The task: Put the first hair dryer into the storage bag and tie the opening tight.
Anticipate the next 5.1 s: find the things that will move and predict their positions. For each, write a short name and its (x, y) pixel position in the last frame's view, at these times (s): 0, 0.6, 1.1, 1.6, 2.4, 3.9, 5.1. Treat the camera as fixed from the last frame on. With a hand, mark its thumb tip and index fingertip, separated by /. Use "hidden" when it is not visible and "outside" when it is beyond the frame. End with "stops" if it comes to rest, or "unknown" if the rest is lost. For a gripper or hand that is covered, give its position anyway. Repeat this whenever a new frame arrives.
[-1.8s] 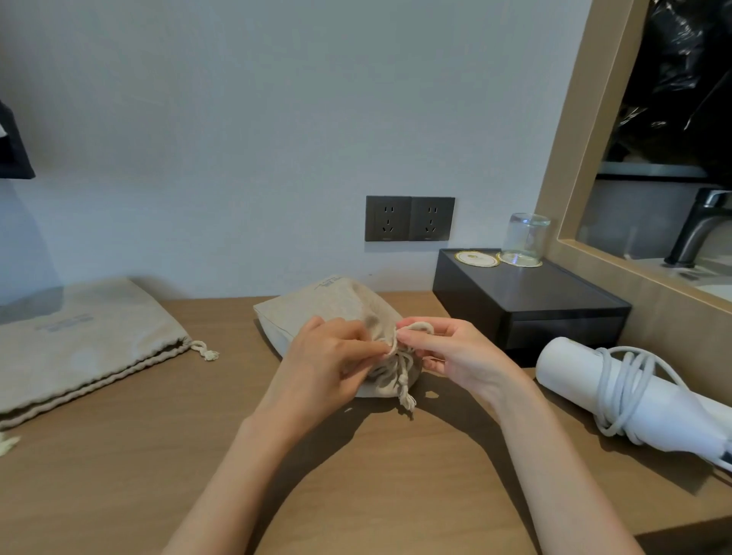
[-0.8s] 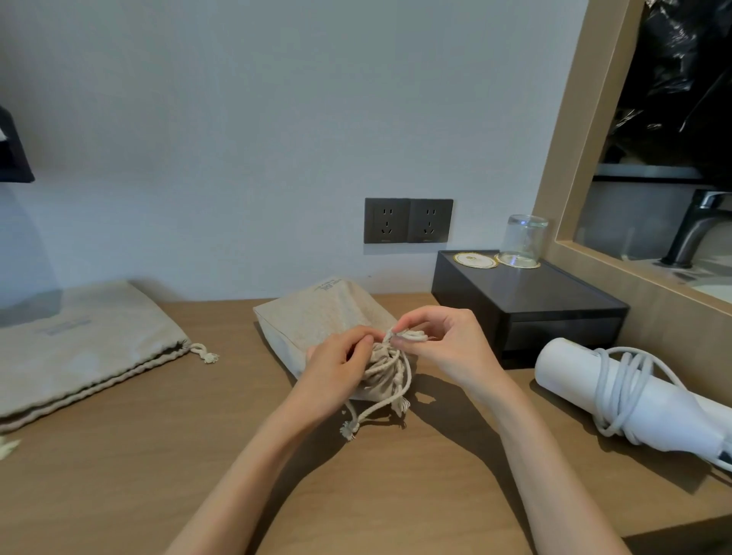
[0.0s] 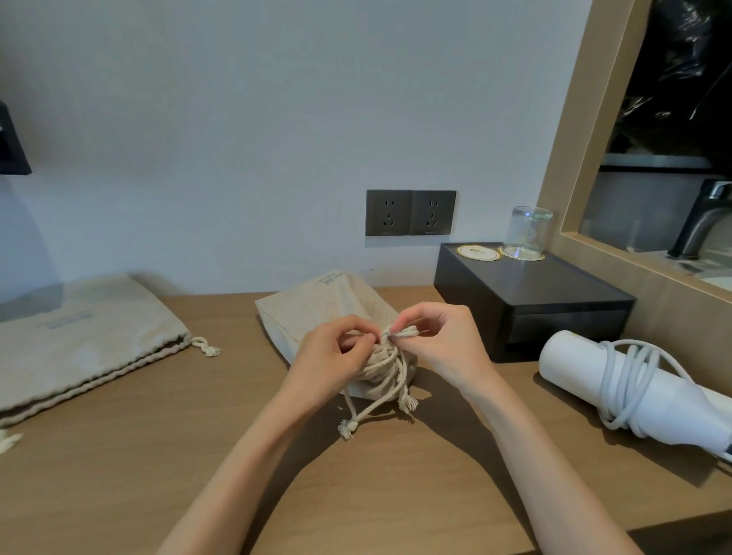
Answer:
stuffed beige drawstring bag tied with a bow: (334, 318) (336, 317) (338, 316) (332, 317) (337, 316) (346, 338) (402, 381)
left hand: (375, 335)/(386, 336) (386, 346)/(400, 337) (363, 331)/(373, 334) (368, 315)/(375, 325) (368, 322)/(338, 361) (321, 366)/(312, 299) (392, 352)/(353, 299)
right hand: (388, 337)/(389, 333) (385, 346)/(392, 336) (392, 328)/(386, 319) (404, 307)/(395, 306) (407, 309)/(407, 312) (391, 314)/(397, 301) (415, 362)/(451, 303)

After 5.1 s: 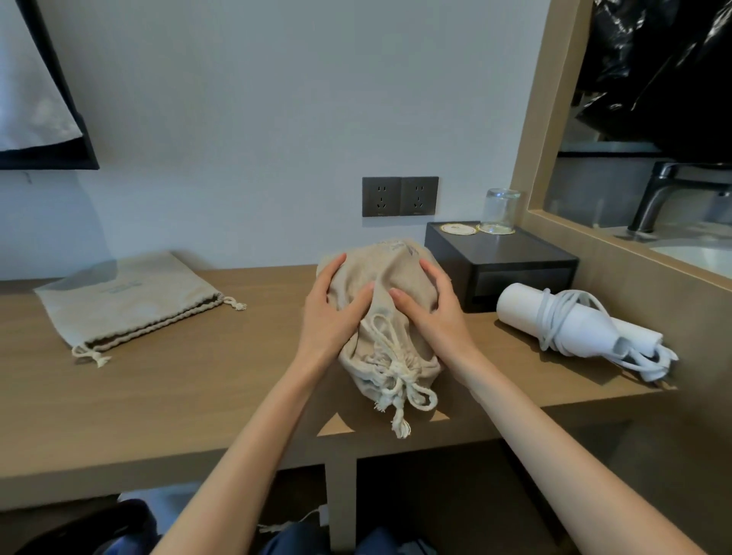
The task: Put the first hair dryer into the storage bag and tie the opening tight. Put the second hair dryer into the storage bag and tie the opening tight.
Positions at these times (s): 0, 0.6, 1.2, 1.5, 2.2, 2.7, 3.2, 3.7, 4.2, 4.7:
stuffed beige drawstring bag tied with a bow: (381, 307) (523, 466) outside outside (460, 517) (441, 498) (396, 488) (394, 482) (397, 493) (397, 493)
left hand: (372, 283)/(346, 250) (516, 441)/(466, 373) outside/(540, 546) outside/(499, 514) (449, 501)/(425, 477) (456, 524)/(440, 500) (413, 514)/(396, 468) (419, 506)/(398, 466) (461, 527)/(457, 485) (435, 412)/(443, 370)
right hand: (389, 291)/(419, 255) (546, 429)/(565, 369) outside/(629, 540) (537, 548)/(551, 511) (467, 505)/(476, 477) (463, 503)/(466, 482) (433, 491)/(427, 478) (431, 491)/(426, 472) (491, 511)/(473, 489) (496, 401)/(479, 373)

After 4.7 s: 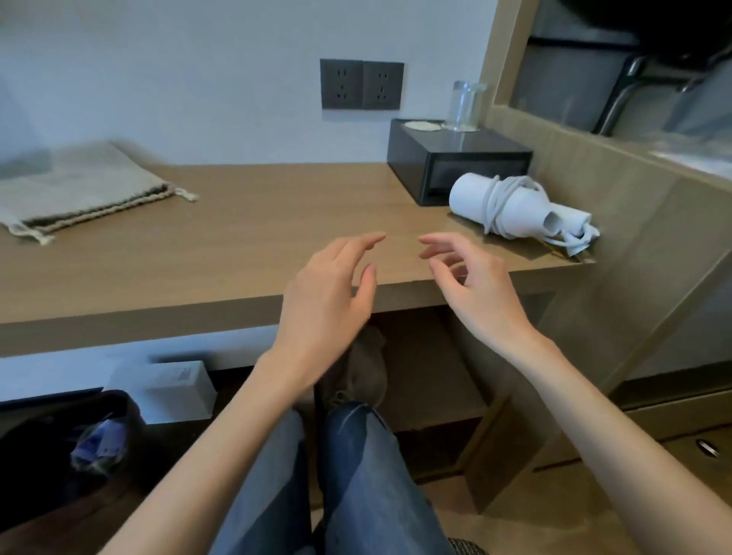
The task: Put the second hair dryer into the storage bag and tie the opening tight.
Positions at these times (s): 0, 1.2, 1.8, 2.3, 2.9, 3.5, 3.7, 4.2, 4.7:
beige cloth drawstring bag: (74, 187) (47, 169) (211, 172) (255, 195) (274, 206) (266, 194) (244, 192) (217, 176) (233, 186)
left hand: (372, 266)/(382, 231) (138, 204)/(142, 197) (300, 214)/(312, 209) (271, 204)/(265, 194) (271, 192)/(267, 183) (255, 189)/(256, 186) (273, 206)/(272, 213) (283, 199)/(287, 195) (340, 209)/(341, 203)
right hand: (430, 262)/(418, 239) (204, 199)/(191, 188) (325, 186)/(318, 174) (320, 214)/(320, 200) (308, 194)/(315, 184) (326, 205)/(325, 197) (321, 205)/(314, 201) (322, 194)/(319, 173) (467, 207)/(494, 163)

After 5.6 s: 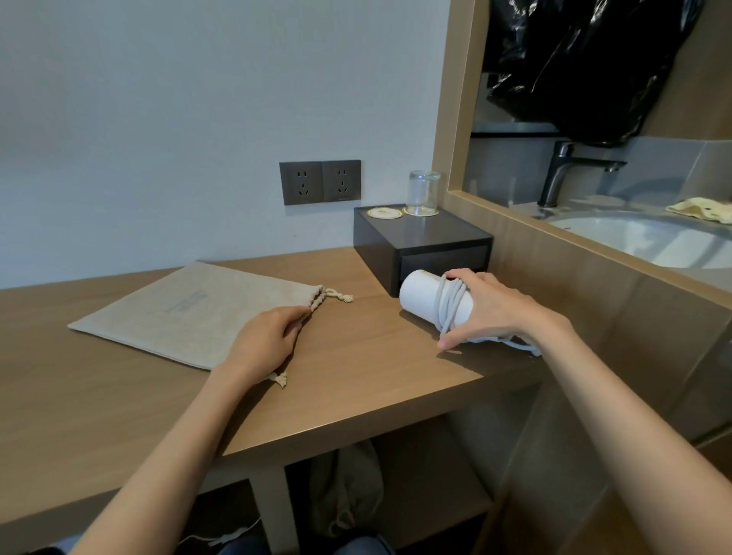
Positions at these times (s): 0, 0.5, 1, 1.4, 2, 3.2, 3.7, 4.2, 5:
beige cloth drawstring bag: (204, 315) (196, 313) (176, 316) (165, 317) (169, 310) (172, 311) (166, 311) (223, 304) (243, 301)
white hair dryer with wrapped cord: (463, 307) (386, 324) (332, 321) (305, 316) (280, 307) (269, 305) (280, 308) (306, 317) (314, 323)
left hand: (298, 321)/(311, 306) (275, 319)/(274, 322) (254, 290)/(255, 286) (231, 276)/(235, 271) (239, 279)/(245, 272) (216, 377)/(220, 294) (257, 337)/(259, 289) (304, 341)/(312, 301) (313, 335)/(315, 310)
right hand: (436, 346)/(444, 276) (375, 367)/(365, 289) (329, 375)/(303, 300) (318, 364)/(262, 312) (251, 336)/(264, 282) (281, 307)/(283, 280) (289, 293)/(277, 283) (324, 301)/(323, 310) (329, 309)/(328, 312)

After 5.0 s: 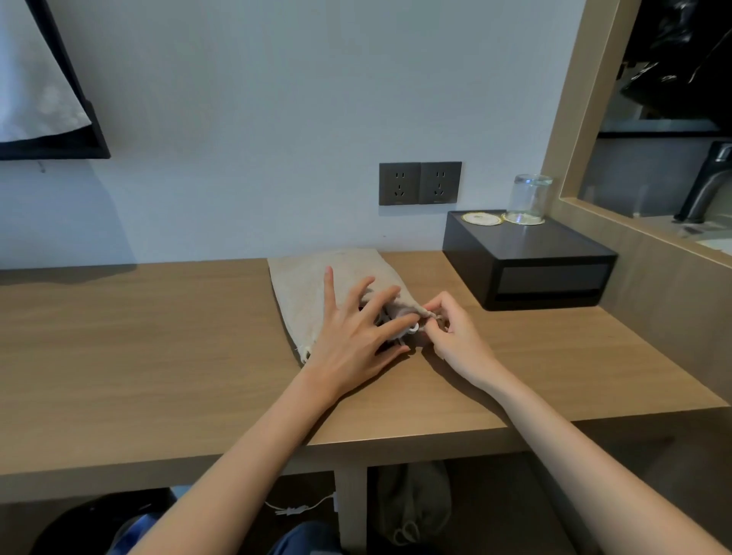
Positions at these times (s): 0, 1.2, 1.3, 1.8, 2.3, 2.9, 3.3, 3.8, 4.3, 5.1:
left hand: (404, 340)/(407, 315) (334, 340)/(357, 326) (332, 342)/(356, 329) (330, 346)/(348, 343) (325, 349)/(328, 324) (286, 362)/(287, 334) (253, 357)/(262, 355) (232, 345)/(235, 354) (266, 351)/(262, 331) (429, 336)/(426, 333)
right hand: (422, 316)/(420, 319) (386, 311)/(368, 291) (362, 308)/(347, 275) (331, 302)/(318, 262) (343, 320)/(332, 287) (361, 344)/(360, 339) (270, 361)/(267, 346) (309, 350)/(306, 342) (364, 338)/(356, 327) (444, 333)/(444, 340)

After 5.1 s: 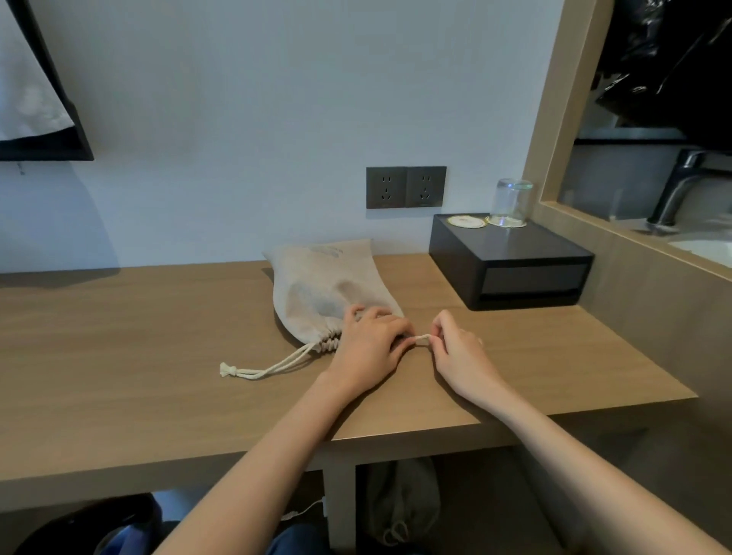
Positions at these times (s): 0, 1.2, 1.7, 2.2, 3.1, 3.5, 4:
beige cloth drawstring bag: (329, 292) (323, 293) (322, 291) (322, 291) (323, 299) (320, 300) (315, 304)
left hand: (415, 335)/(413, 333) (307, 342)/(298, 347) (235, 344)/(239, 355) (323, 337)/(304, 339) (305, 352)/(308, 343) (306, 366)/(303, 374) (273, 301)/(288, 311)
right hand: (430, 332)/(430, 338) (385, 334)/(388, 343) (432, 328)/(426, 329) (360, 334)/(369, 337) (379, 345)/(384, 362) (369, 354)/(363, 346) (370, 291)/(348, 297)

